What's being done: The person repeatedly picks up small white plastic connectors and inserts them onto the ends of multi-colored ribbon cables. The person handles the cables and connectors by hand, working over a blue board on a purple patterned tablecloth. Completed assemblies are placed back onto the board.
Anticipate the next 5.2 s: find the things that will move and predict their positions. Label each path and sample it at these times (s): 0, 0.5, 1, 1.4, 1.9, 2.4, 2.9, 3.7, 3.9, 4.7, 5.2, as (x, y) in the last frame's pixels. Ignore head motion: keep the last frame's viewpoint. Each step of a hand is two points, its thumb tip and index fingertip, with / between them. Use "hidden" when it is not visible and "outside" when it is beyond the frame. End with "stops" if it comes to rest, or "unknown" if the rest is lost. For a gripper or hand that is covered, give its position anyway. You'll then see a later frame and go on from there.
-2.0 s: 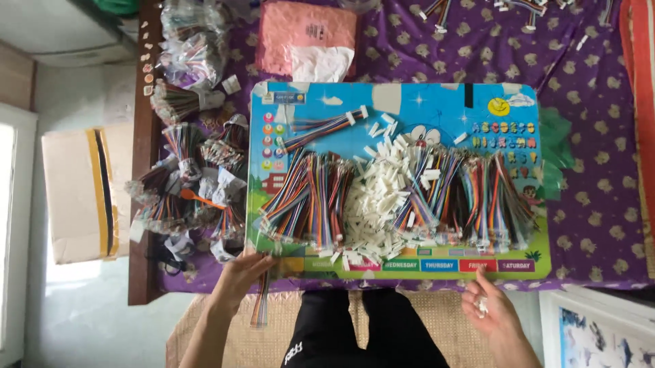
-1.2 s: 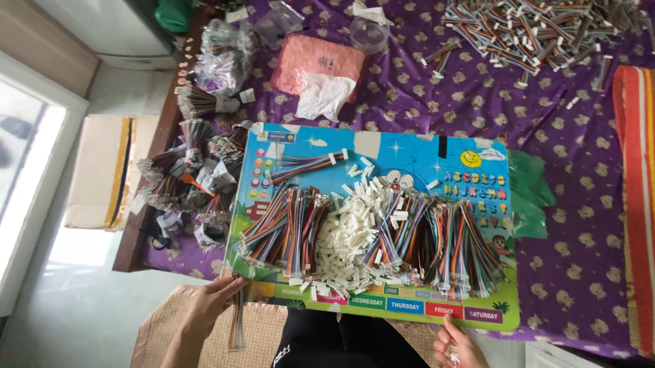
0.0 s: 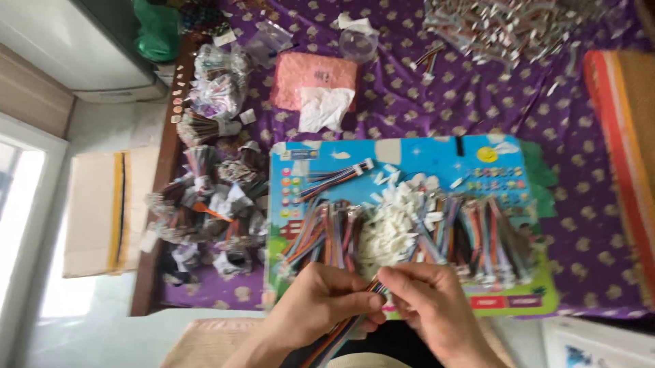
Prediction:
multicolored ribbon cable: (340, 329) (451, 318) (425, 300) (399, 310) (388, 305) (381, 300) (376, 296) (368, 294) (367, 291) (366, 285) (372, 278)
handful of white connectors: hidden hidden hidden (440, 324) (428, 305) (428, 295) (430, 302) (443, 300) (443, 300) (423, 274) (420, 279)
small white plastic connector: hidden hidden hidden hidden hidden (397, 259) (397, 284) (398, 286) (396, 283) (391, 278) (393, 277)
left hand: (382, 301)/(383, 311) (429, 298)/(432, 307) (418, 291)/(418, 302) (401, 296)/(405, 309) (391, 279)/(394, 289) (392, 286)/(393, 297) (400, 298)/(403, 305) (391, 294)/(386, 307) (389, 292)/(382, 306) (390, 285)/(386, 300) (381, 281)/(374, 303)
right hand: (384, 273)/(388, 296) (427, 268)/(403, 283) (413, 264)/(400, 282) (405, 266)/(423, 303) (411, 260)/(405, 281) (400, 265)/(390, 258) (402, 287)/(386, 274) (406, 289)/(399, 281) (403, 287)/(396, 281) (395, 281)/(390, 274) (391, 284)/(385, 278)

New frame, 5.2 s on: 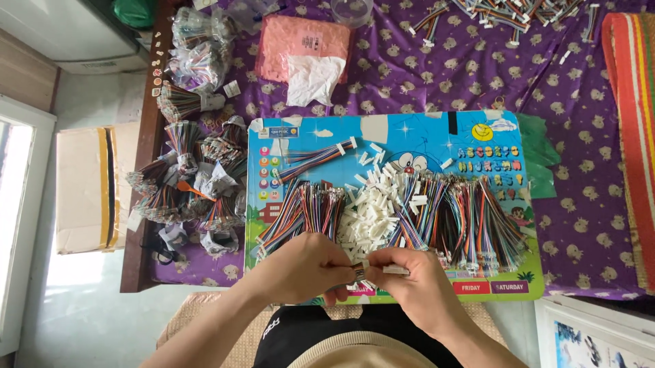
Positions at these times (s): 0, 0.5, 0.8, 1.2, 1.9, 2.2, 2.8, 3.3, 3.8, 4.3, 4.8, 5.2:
multicolored ribbon cable: (315, 284) (322, 273) (294, 173) (289, 168) stops
multicolored ribbon cable: hidden hidden hidden hidden (329, 227) (344, 234) (350, 257) (361, 291) (355, 298) (344, 294) (343, 295) (342, 300)
handful of white connectors: (396, 270) (401, 261) (407, 261) (413, 261) (378, 276) hidden hidden hidden hidden (407, 278) (415, 281) (406, 273)
small white plastic connector: (364, 269) (369, 254) (342, 212) (321, 181) stops
left hand: (351, 274)/(341, 297) (360, 260)/(338, 271) (332, 184)/(328, 177) (319, 276)/(332, 239) (313, 249)/(316, 252) (347, 267)/(341, 247) (345, 213)/(356, 219) (391, 270)/(391, 277) (381, 274)/(382, 283) (379, 267)/(384, 278) (379, 270)/(386, 279) (381, 264)/(381, 282)
right hand: (365, 275)/(360, 267) (372, 262)/(369, 252) (387, 226)/(388, 224) (397, 231)/(384, 234) (358, 255)/(349, 264) (358, 255)/(357, 266) (361, 305)/(378, 325) (386, 234)/(381, 247) (382, 237)/(372, 245) (387, 233)/(386, 259) (389, 237)/(400, 267) (379, 246)/(373, 252)

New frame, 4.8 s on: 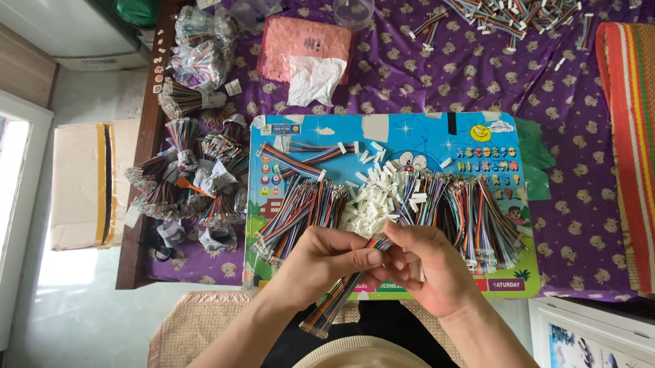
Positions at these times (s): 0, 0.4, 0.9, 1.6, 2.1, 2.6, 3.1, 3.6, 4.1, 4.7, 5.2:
multicolored ribbon cable: (345, 284) (343, 290) (333, 286) (326, 282) (318, 279) (315, 283) (314, 280) (320, 269) (321, 260) (325, 235) (295, 159)
handful of white connectors: (416, 272) (406, 265) (397, 258) (406, 278) (422, 277) (428, 280) (425, 281) (412, 261) (406, 261) hidden hidden
small white plastic connector: hidden hidden (377, 226) (379, 258) (382, 260) (382, 267) (379, 266) (377, 255) (374, 247) (370, 231) (324, 144)
left hand: (381, 259)/(388, 268) (382, 254)/(382, 272) (367, 263)/(375, 269) (369, 270)/(372, 280) (368, 274)/(369, 284) (368, 277)/(366, 288) (366, 275)/(361, 285) (368, 269)/(361, 283) (360, 260)/(347, 281) (354, 228)/(349, 236) (286, 225)/(280, 212)
right hand: (390, 228)/(400, 258) (380, 238)/(374, 244) (389, 231)/(372, 223) (383, 265)/(367, 252) (392, 263)/(384, 254) (393, 266)/(386, 257) (387, 269)/(381, 262) (374, 266)/(367, 260) (371, 263)/(363, 259) (381, 240)/(373, 237) (459, 256)/(454, 321)

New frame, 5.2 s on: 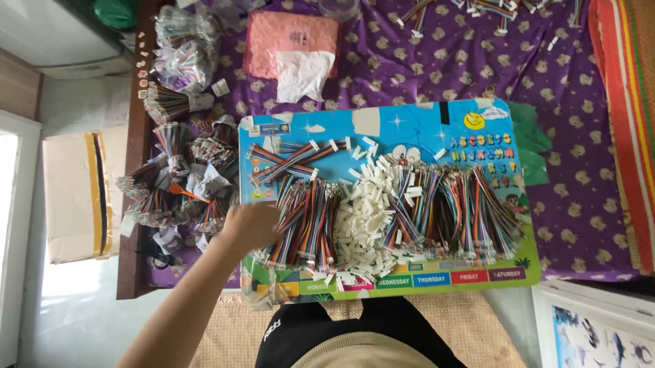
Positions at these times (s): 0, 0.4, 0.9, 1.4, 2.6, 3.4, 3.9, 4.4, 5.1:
multicolored ribbon cable: hidden (287, 205) (332, 276) (326, 238) (354, 299) (345, 292) (343, 288) (342, 299) (329, 289)
handful of white connectors: hidden hidden hidden hidden hidden (418, 277) (408, 274) (398, 271) (398, 271)
left hand: (283, 230)/(276, 217) (276, 218)/(269, 222) (330, 288)/(343, 255) (338, 284)/(353, 273) (382, 269)/(349, 284) (370, 265)/(361, 283) (372, 264)/(328, 281) (371, 268)/(353, 290) (362, 245)/(366, 261)
right hand: (445, 287)/(445, 354) (286, 153)/(267, 197) (341, 266)/(343, 280) (361, 290)/(345, 306) (384, 239)/(389, 256) (381, 237)/(384, 258) (381, 240)/(363, 245) (367, 239)/(367, 252) (377, 223)/(358, 228)

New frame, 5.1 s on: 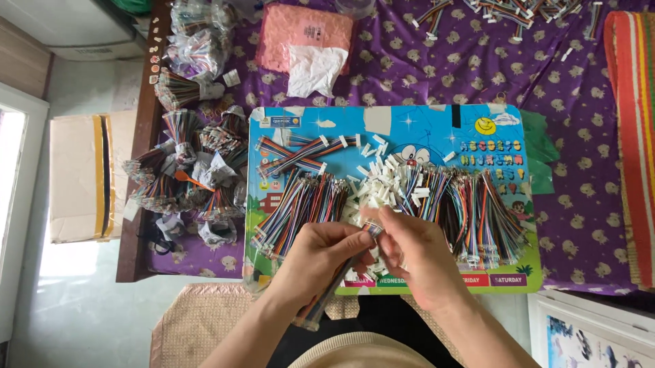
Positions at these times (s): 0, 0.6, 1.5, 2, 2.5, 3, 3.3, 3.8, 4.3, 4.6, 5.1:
multicolored ribbon cable: (336, 278) (329, 274) (325, 282) (328, 289) (320, 292) stops
handful of white connectors: (405, 265) (408, 261) (425, 288) (427, 287) (428, 287) (435, 290) (435, 291) (437, 295) (434, 297) (433, 298) (430, 300)
small white plastic connector: hidden (381, 222) (381, 258) (385, 262) (382, 263) (386, 273) (386, 274) stops
left hand: (371, 237)/(374, 253) (364, 253)/(366, 269) (367, 266)/(370, 278) (373, 274)/(374, 289) (366, 287)/(364, 297) (367, 287)/(365, 298) (367, 287)/(365, 299) stops
right hand: (387, 216)/(367, 221) (388, 229)/(365, 232) (390, 267)/(370, 254) (380, 258)/(369, 251) (387, 270)/(380, 259) (394, 273)/(382, 265) (394, 275)/(382, 266) (392, 280)/(381, 269) (384, 279)/(377, 269) stops

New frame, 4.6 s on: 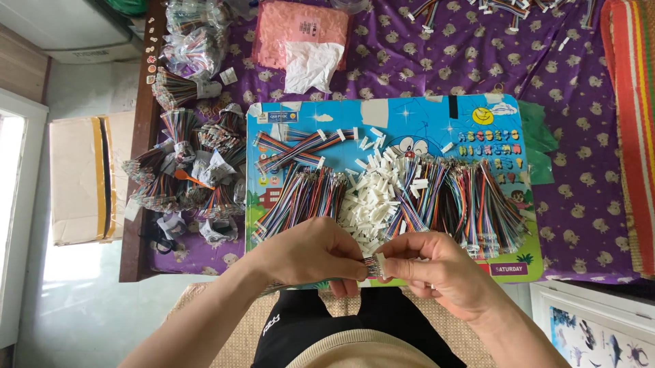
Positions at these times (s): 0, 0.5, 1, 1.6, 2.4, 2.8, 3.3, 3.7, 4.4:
multicolored ribbon cable: (317, 279) (319, 282) (318, 282) (319, 277) (320, 275) (329, 266) (331, 270) (331, 266) (301, 148)
handful of white connectors: (432, 285) (430, 287) (423, 276) (416, 262) (409, 269) (412, 258) (412, 266) (414, 263) (417, 257)
small white plastic connector: (381, 266) (381, 266) (379, 262) (380, 264) (375, 266) (378, 252) (377, 259) (381, 258) (340, 135)
left hand: (366, 274)/(357, 289) (370, 274)/(360, 289) (368, 271)/(365, 284) (367, 270)/(357, 287) (364, 267)/(348, 290) (366, 257)/(342, 266) (358, 253)/(337, 271) (362, 268)/(342, 279) (324, 147)/(326, 144)
right hand: (384, 269)/(377, 258) (386, 268)/(380, 258) (381, 262)/(378, 259) (381, 266)/(379, 261) (374, 268)/(373, 270) (381, 259)/(379, 251) (373, 263)/(371, 256) (380, 261)/(376, 252) (406, 223)/(396, 232)

